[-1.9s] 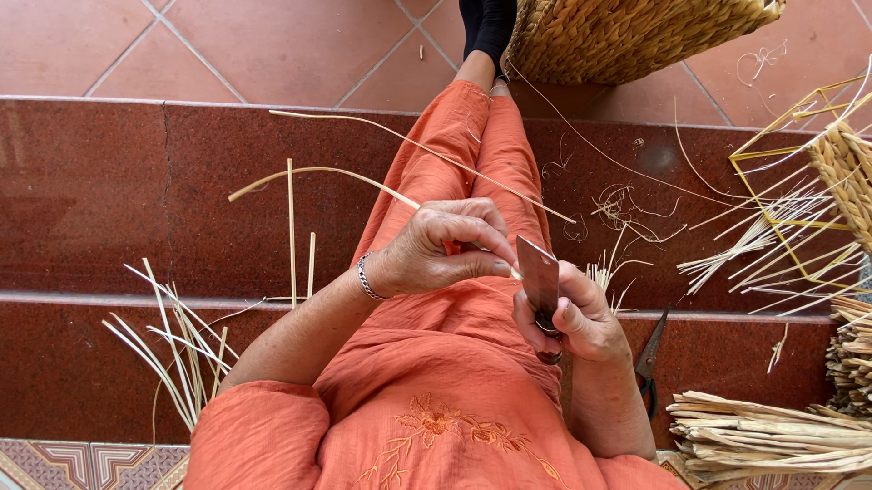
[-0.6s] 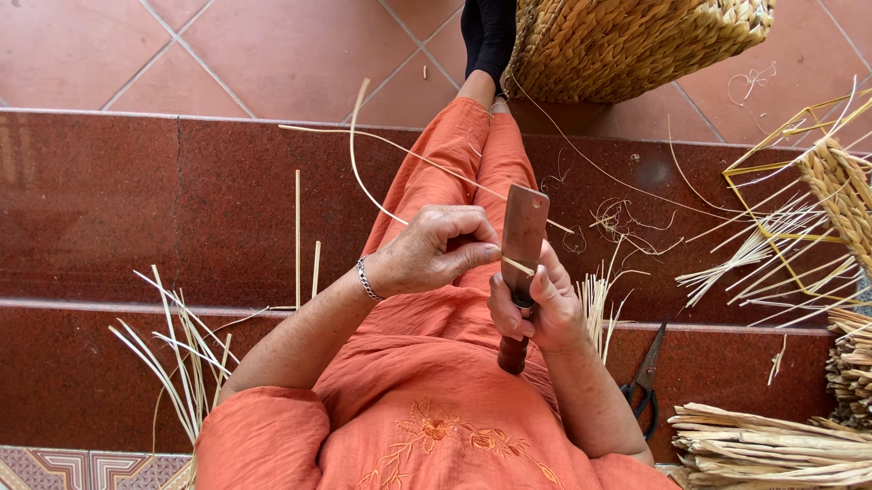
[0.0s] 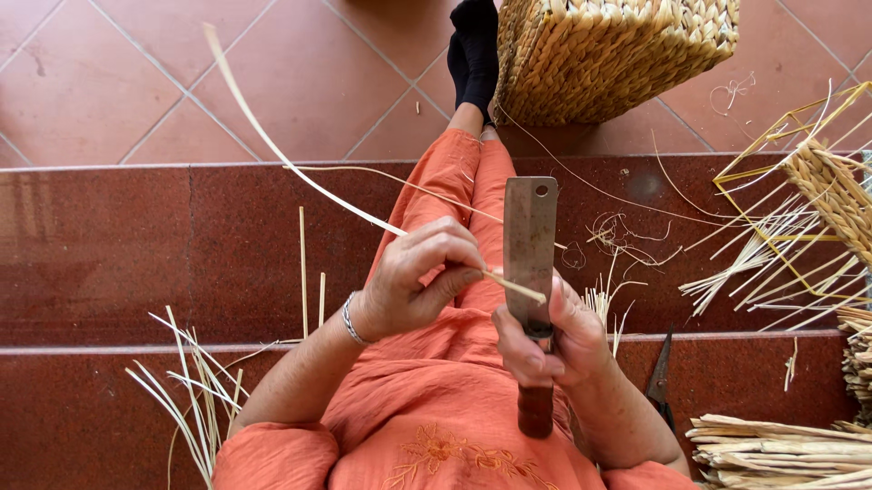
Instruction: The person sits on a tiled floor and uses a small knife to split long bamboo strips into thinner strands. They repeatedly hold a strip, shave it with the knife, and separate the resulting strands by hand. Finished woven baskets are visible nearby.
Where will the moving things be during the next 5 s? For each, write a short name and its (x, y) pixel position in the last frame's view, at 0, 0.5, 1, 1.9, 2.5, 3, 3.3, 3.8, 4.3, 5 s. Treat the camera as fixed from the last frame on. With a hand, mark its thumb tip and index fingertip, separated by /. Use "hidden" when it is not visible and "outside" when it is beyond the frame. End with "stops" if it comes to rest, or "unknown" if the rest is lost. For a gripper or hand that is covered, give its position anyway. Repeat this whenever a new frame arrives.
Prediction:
knife with wooden handle: (533, 310) hidden hidden (576, 183) (532, 282) (537, 228) (525, 207) (541, 195) (498, 231) (514, 214)
long bamboo strip: (361, 214) (369, 313) (337, 313) (495, 256) (490, 247) (475, 220) (474, 211) (466, 198) (482, 212) (475, 201)
left hand: (485, 279)/(478, 268) (422, 430)/(433, 436) (446, 461)/(449, 433) (471, 265)/(468, 254) (486, 253)/(462, 241) (464, 226)/(463, 220) (467, 214)/(462, 206) (460, 205)/(447, 210) (480, 210)/(465, 212) (471, 202)/(456, 209)

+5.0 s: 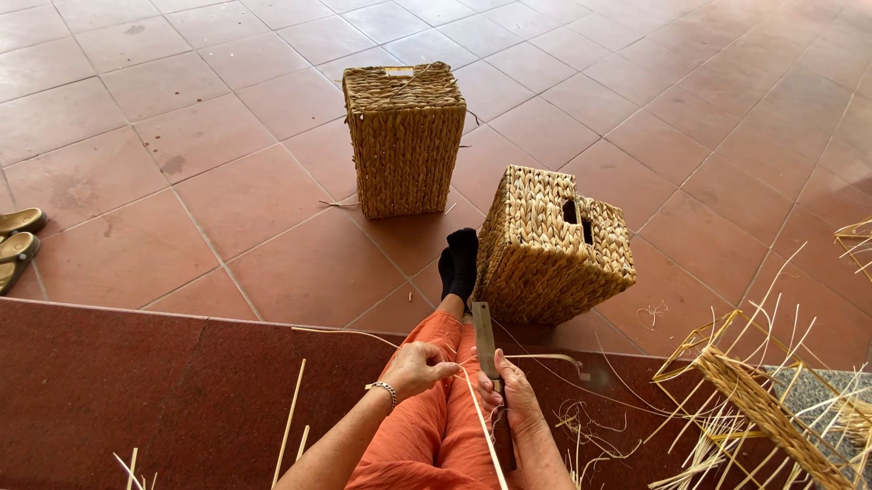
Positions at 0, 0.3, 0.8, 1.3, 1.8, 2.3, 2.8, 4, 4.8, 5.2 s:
knife with wooden handle: (493, 381) (493, 375) (475, 381) (469, 378) (471, 384) (482, 397) (455, 405) (465, 376) (459, 374) (454, 373)
long bamboo strip: (462, 367) (454, 365) (464, 367) (454, 363) (452, 374) (451, 374) (443, 334) outside outside hidden
bunch of thin bamboo strands: (134, 474) (134, 474) (134, 474) (134, 474) (134, 474) (134, 474) (134, 474) (134, 474) (134, 474) outside
left hand: (458, 369)/(445, 375) (457, 367)/(438, 375) (468, 364)/(442, 375) (453, 363)/(439, 371) (463, 381)/(464, 377) (421, 369)/(417, 391) (425, 386)/(430, 400) outside outside outside
right hand: (497, 343)/(468, 343) (497, 333)/(472, 334) (481, 350)/(460, 368) (469, 341)/(441, 346) (466, 341)/(437, 351) (477, 343)/(452, 352) (454, 363)/(426, 369) (468, 341)/(447, 347) (463, 338)/(444, 353) (458, 336)/(435, 341)

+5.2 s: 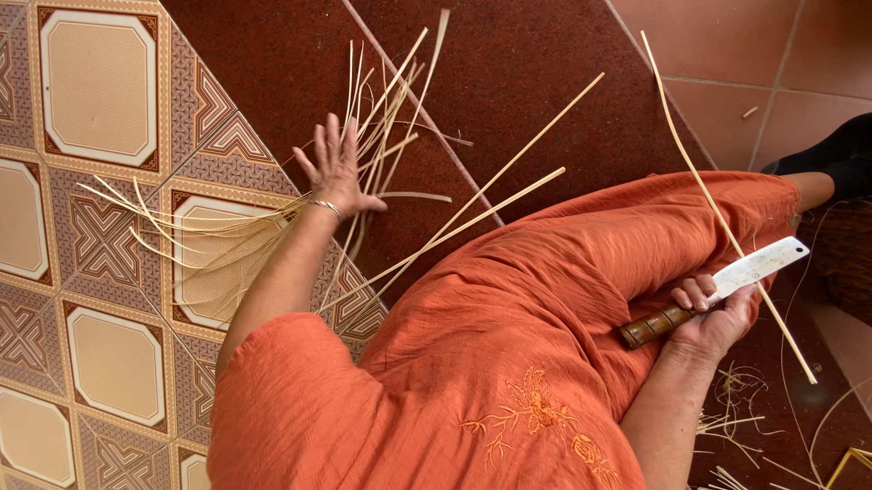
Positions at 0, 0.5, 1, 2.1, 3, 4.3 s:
knife with wooden handle: (717, 290) (716, 298) (728, 358) (726, 436) (748, 489) (747, 479)
long bamboo strip: (718, 214) (718, 214) (718, 214) (652, 199) (672, 233) (676, 224)
bunch of thin bamboo strands: (307, 204) (304, 159) (732, 483) stops
left hand: (395, 211)/(351, 102) (341, 136)/(334, 121) (527, 194)/(548, 165) (768, 414)/(775, 398) (770, 433)/(759, 413) (753, 434)/(742, 418)
right hand: (780, 270)/(746, 244) (778, 275)/(739, 253) (786, 362)/(762, 327) (769, 465)/(743, 398) outside/(783, 447) outside/(777, 448)

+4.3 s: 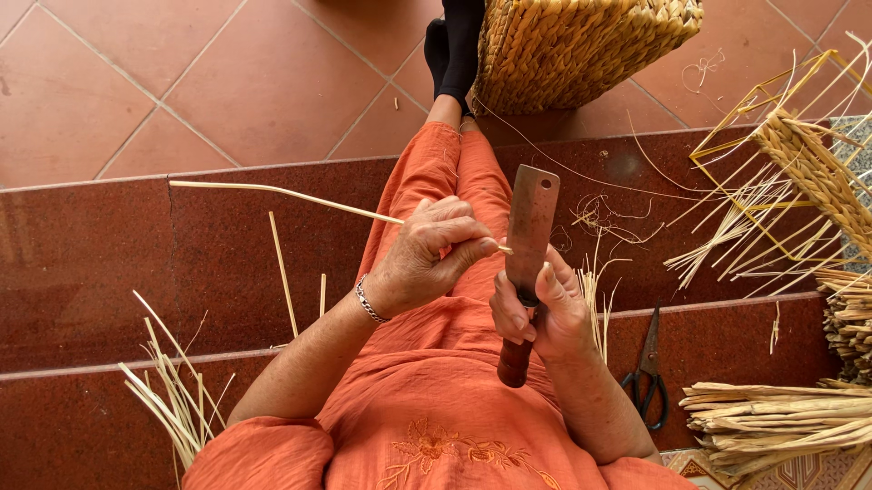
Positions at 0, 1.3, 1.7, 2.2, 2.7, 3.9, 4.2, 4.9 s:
knife with wooden handle: (525, 276) (529, 270) (547, 279) (574, 248) (584, 246) (585, 263) (580, 261) (597, 252)
long bamboo strip: (347, 208) (342, 222) (362, 186) (433, 201) (439, 202) (428, 206) (436, 213) (451, 199)
left hand: (496, 251)/(486, 250) (503, 249)/(480, 244) (521, 230)/(506, 225) (555, 223)/(534, 209) (564, 206)/(538, 206) (564, 227)/(550, 231) (562, 225)/(551, 229) (558, 211)/(547, 199)
right hand: (555, 268)/(510, 241) (562, 259)/(504, 240) (579, 241)/(521, 224) (593, 228)/(561, 221) (605, 229)/(574, 223) (611, 242)/(572, 225) (608, 237)/(574, 228) (624, 224)/(579, 217)

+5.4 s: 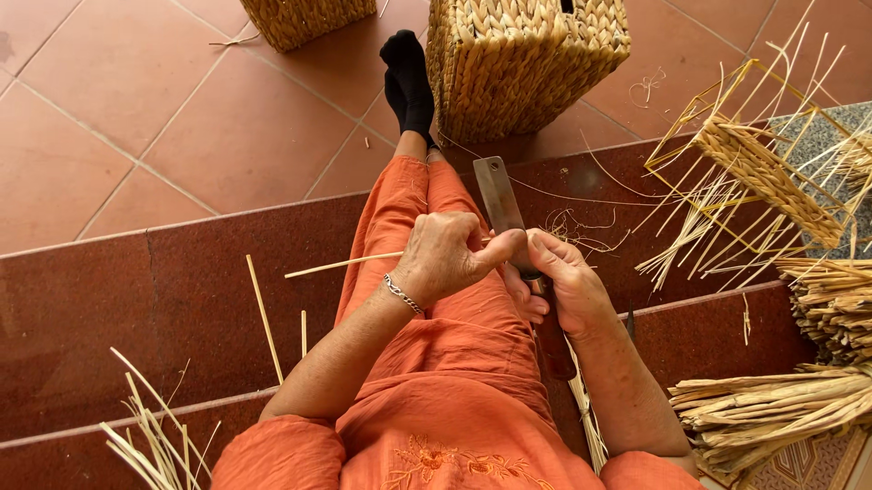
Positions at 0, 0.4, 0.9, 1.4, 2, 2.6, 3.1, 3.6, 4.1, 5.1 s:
knife with wooden handle: (523, 265) (515, 260) (529, 240) (489, 251) (538, 241) (453, 303) (432, 313) (420, 306) stops
long bamboo strip: (402, 253) (398, 240) (399, 235) (407, 234) (313, 204) (375, 231) (371, 227) (364, 237) (369, 378) (408, 303)
left hand: (516, 239)/(468, 254) (491, 232)/(476, 257) (445, 230)/(440, 252) (465, 227)/(469, 250) (420, 174)/(417, 175) (427, 229)/(427, 219) (421, 219)/(421, 209) (409, 232)/(409, 223) (386, 366)/(376, 341) (404, 314)/(391, 304)
right hand: (538, 236)/(507, 252) (526, 229)/(504, 247) (538, 205)/(512, 209) (498, 217)/(473, 226) (542, 220)/(534, 197) (439, 322)/(433, 277) (428, 332)/(412, 283) (477, 246)/(464, 216) (483, 397)/(434, 378) (490, 92)/(471, 135)

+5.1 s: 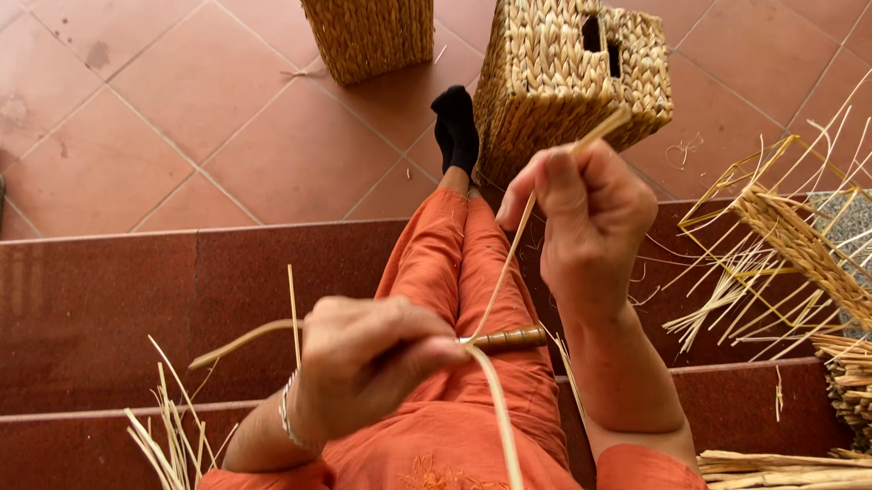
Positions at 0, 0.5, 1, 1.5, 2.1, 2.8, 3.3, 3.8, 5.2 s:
long bamboo strip: (461, 344) (465, 281) (445, 261) (441, 219) (428, 186) (444, 202) (459, 208) (476, 221) (477, 218)
left hand: (455, 354)/(443, 343) (436, 285)/(432, 276) (444, 270)/(442, 259) (426, 224)/(415, 227) (416, 192)/(419, 187) (441, 210)/(444, 206) (450, 214)/(453, 214) (477, 224)/(482, 220) (483, 215)/(470, 227)
right hand: (563, 160)/(535, 194) (567, 111)/(545, 139) (557, 107)/(528, 121) (462, 189)/(451, 208) (443, 130)/(440, 148) (462, 131)/(458, 149) (461, 196)/(450, 204) (475, 184)/(473, 200) (467, 194)/(462, 205)

